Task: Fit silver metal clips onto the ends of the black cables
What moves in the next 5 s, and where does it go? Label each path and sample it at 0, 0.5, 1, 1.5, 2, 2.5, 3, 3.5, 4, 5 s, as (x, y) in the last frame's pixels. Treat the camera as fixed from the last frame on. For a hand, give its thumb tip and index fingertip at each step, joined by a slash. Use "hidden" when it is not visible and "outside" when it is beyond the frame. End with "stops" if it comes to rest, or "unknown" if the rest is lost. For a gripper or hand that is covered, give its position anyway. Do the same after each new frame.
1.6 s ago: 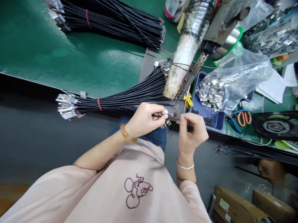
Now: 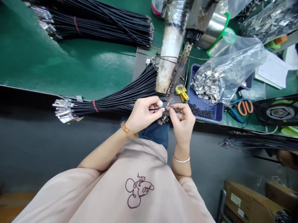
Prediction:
silver metal clip: (168, 109) (168, 111) (168, 108) (169, 107) (167, 108) (169, 115) hidden hidden hidden hidden
black cable: hidden hidden hidden hidden hidden hidden (161, 100) (154, 113) (151, 113) (154, 114)
silver metal clip: hidden hidden hidden hidden hidden hidden (202, 100) (199, 99) (195, 106) (168, 112)
thin solder wire: hidden hidden hidden hidden hidden (208, 106) (203, 67) (205, 71) hidden hidden
left hand: (163, 111)/(160, 110) (161, 112)/(159, 112) (164, 108)/(164, 111) (164, 107)/(164, 110) (164, 107)/(164, 111) (163, 115)/(163, 118) (158, 100)/(158, 104) (166, 114)/(170, 112) (163, 113)/(163, 112) (168, 117)/(162, 125)
right hand: (170, 109)/(170, 109) (169, 109)/(169, 108) (202, 114)/(206, 108) (171, 109)/(171, 111) (170, 109)/(171, 112) (228, 118)/(234, 117) (203, 100)/(203, 102) (201, 104)/(201, 107) (195, 107)/(197, 111) (169, 115)/(168, 114)

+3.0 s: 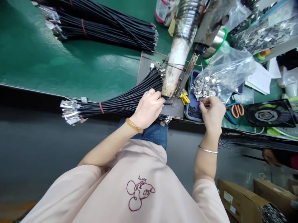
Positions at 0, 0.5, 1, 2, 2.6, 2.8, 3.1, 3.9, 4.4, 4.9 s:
black cable: (165, 103) (160, 115) (157, 115) (160, 116) (159, 113) (158, 112) (158, 110) (159, 108) (160, 109) (159, 106)
silver metal clip: (201, 103) (198, 102) (197, 109) (172, 114) (176, 113) (174, 112) (174, 109) stops
thin solder wire: (203, 73) (204, 77) hidden hidden hidden hidden hidden hidden hidden (186, 91)
left hand: (163, 103)/(162, 106) (171, 116)/(175, 114) (168, 115)/(168, 114) (173, 119)/(167, 126) (172, 114)/(171, 117) (170, 114)/(168, 116) (170, 111)/(170, 115) (169, 109)/(166, 114) (169, 111)/(169, 115) (170, 108)/(170, 111)
right hand: (202, 103)/(202, 105) (201, 107)/(201, 110) (197, 109)/(199, 114) (174, 117)/(173, 116) (179, 119)/(180, 118) (176, 119)/(176, 118) (176, 115)/(177, 116) (172, 114)/(171, 116) (175, 113)/(175, 113) (174, 110)/(173, 111)

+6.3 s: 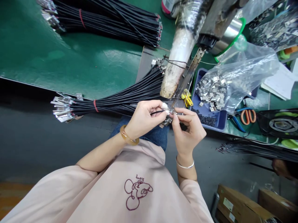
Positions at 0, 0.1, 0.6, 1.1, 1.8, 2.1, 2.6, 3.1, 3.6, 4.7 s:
black cable: (156, 112) (156, 112) (155, 109) (155, 111) (154, 117) (155, 123) (157, 131) (155, 119) (155, 120) (157, 122)
silver metal clip: (172, 113) (172, 112) (171, 109) (172, 111) (174, 112) (172, 116) (174, 139) (175, 121) (176, 115) (173, 119)
left hand: (168, 113)/(167, 114) (168, 114)/(168, 114) (168, 111)/(169, 111) (168, 113)/(170, 113) (166, 116)/(169, 115) (163, 123)/(164, 124) (171, 139)/(168, 140) (169, 126)/(169, 124) (168, 121)/(165, 121) (168, 122)/(165, 123)
right hand: (175, 116)/(174, 118) (174, 115)/(175, 117) (173, 112)/(171, 114) (172, 117)/(172, 119) (189, 123)/(187, 123) (168, 120)/(169, 124) (199, 110)/(199, 111) (196, 113)/(197, 115) (189, 119)/(190, 117) (177, 117)/(172, 121)

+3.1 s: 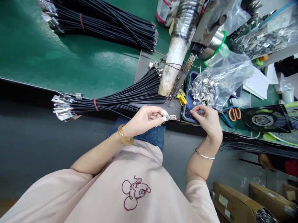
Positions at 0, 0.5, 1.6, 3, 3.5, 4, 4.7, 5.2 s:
black cable: (154, 116) (154, 117) (156, 119) (156, 120) (154, 122) (154, 114) (156, 110) (156, 111)
silver metal clip: (172, 117) (173, 112) (171, 116) (170, 114) (170, 118) (169, 115) (169, 109) (168, 110)
left hand: (167, 121)/(167, 120) (166, 117)/(164, 117) (166, 118)/(163, 120) (165, 119)/(162, 122) (168, 126)/(164, 126) (163, 113)/(162, 117) (164, 108)/(164, 112) (163, 109)/(162, 115)
right hand: (191, 112)/(191, 113) (185, 115)/(186, 114) (174, 113)/(170, 118) (170, 113)/(169, 122) (174, 119)/(170, 117) (200, 117)/(205, 113) (171, 110)/(171, 110) (170, 112)/(170, 112)

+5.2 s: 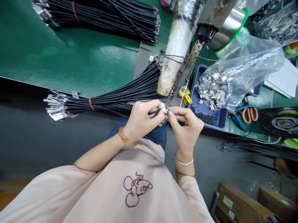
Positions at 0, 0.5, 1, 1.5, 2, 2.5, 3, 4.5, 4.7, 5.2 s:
black cable: (154, 112) (156, 124) hidden hidden hidden hidden hidden hidden hidden hidden
silver metal clip: (168, 111) (169, 128) hidden hidden hidden hidden hidden hidden hidden hidden
black cable: hidden hidden (151, 112) (156, 117) (154, 112) stops
silver metal clip: hidden hidden (200, 103) (201, 108) (169, 110) (169, 112) (168, 112) (172, 112) (172, 112) (175, 111)
thin solder wire: (184, 94) (210, 118) (208, 73) hidden hidden hidden hidden hidden (181, 98) hidden
left hand: (163, 110)/(161, 116) (164, 127)/(159, 131) (159, 111)/(162, 113) (163, 117)/(164, 118) (165, 113)/(165, 116) (164, 115)/(161, 119) (163, 116)/(164, 118) (165, 116)/(163, 120) (165, 116)/(161, 118) (164, 114)/(163, 117)
right hand: (170, 113)/(170, 113) (222, 135)/(217, 136) (203, 106)/(203, 109) (202, 108)/(203, 112) (170, 114)/(169, 114) (169, 115)/(168, 114) (166, 115)/(166, 115) (176, 119)/(176, 118) stops

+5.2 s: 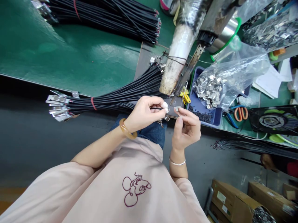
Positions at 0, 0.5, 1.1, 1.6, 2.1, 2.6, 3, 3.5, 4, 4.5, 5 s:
silver metal clip: (176, 110) (172, 106) (172, 104) (172, 105) (172, 107) stops
left hand: (166, 112)/(165, 115) (168, 109)/(164, 113) (167, 107)/(165, 110) (166, 107)/(166, 110) (166, 108)/(164, 112) (166, 108)/(165, 112) (165, 108)/(164, 112) (165, 108)/(165, 111) (165, 107)/(166, 111) (166, 108)/(167, 111) (165, 110)/(166, 113)
right hand: (177, 118)/(178, 117) (171, 114)/(170, 115) (170, 112)/(169, 113) (169, 113)/(169, 115) (169, 114)/(169, 117) (172, 111)/(172, 113) (173, 110)/(172, 112) (172, 109)/(172, 111) (172, 109)/(171, 111) (173, 113)/(173, 115) (172, 111)/(172, 113)

